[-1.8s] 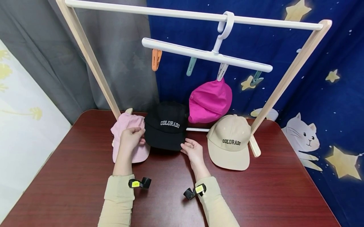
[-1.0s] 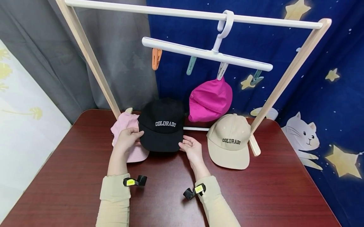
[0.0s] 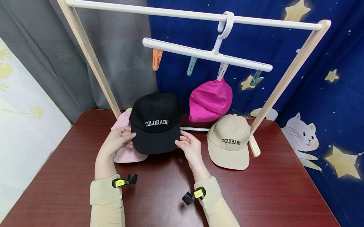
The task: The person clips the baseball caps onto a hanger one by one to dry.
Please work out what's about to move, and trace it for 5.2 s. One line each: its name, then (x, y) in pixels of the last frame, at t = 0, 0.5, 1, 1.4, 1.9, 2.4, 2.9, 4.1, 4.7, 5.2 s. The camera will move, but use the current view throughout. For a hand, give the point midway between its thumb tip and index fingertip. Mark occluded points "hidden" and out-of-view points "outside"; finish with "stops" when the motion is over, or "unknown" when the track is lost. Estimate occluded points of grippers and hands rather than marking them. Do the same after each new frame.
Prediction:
black Colorado baseball cap: (156, 124) (154, 121) (154, 120) (157, 120) (163, 119) (170, 118) (177, 117) (186, 119) stops
left hand: (131, 134) (127, 132) (127, 131) (128, 129) (132, 127) (139, 122) (146, 121) (156, 122) stops
right hand: (174, 137) (173, 135) (174, 135) (178, 135) (184, 135) (191, 133) (198, 133) (207, 135) stops

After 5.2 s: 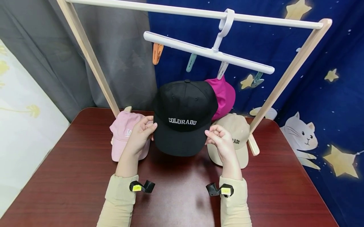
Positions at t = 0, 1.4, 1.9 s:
right hand: (205, 132) (209, 75) (202, 65)

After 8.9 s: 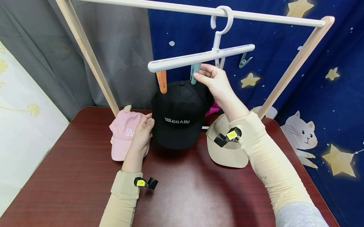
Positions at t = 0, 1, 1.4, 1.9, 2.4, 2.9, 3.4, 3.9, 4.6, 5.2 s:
black Colorado baseball cap: (180, 113) (181, 110) (184, 108) (187, 107) (189, 105) stops
left hand: (151, 116) (153, 120) (153, 120) (154, 120) (153, 120) (158, 121) (166, 124) (177, 132) (194, 141) (201, 144)
right hand: (192, 70) (193, 79) (195, 81) (198, 81) (203, 81) (213, 83) (229, 90) (246, 102) (254, 121) (256, 134)

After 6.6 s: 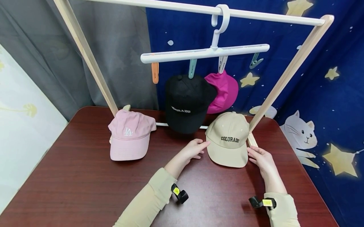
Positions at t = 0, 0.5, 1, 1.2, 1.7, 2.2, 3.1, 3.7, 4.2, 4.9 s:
left hand: (203, 142) (206, 143) (207, 144) (206, 144) (205, 145) (205, 146) (204, 148) (204, 149) stops

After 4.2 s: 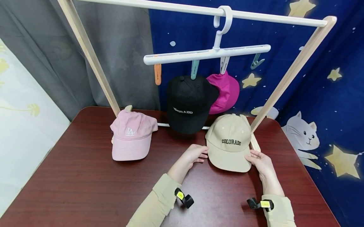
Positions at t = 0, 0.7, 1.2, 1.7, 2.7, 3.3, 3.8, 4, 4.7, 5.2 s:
beige Colorado baseball cap: (229, 143) (231, 144) (231, 144) (232, 144) (234, 142) (237, 142) (238, 142) (239, 142) (242, 137) (241, 131)
left hand: (206, 150) (207, 151) (210, 154) (210, 153) (212, 151) (213, 150) (214, 150) (215, 150) (216, 145) (215, 140)
right hand: (245, 153) (246, 155) (245, 154) (246, 154) (249, 152) (252, 151) (252, 151) (253, 151) (255, 147) (254, 142)

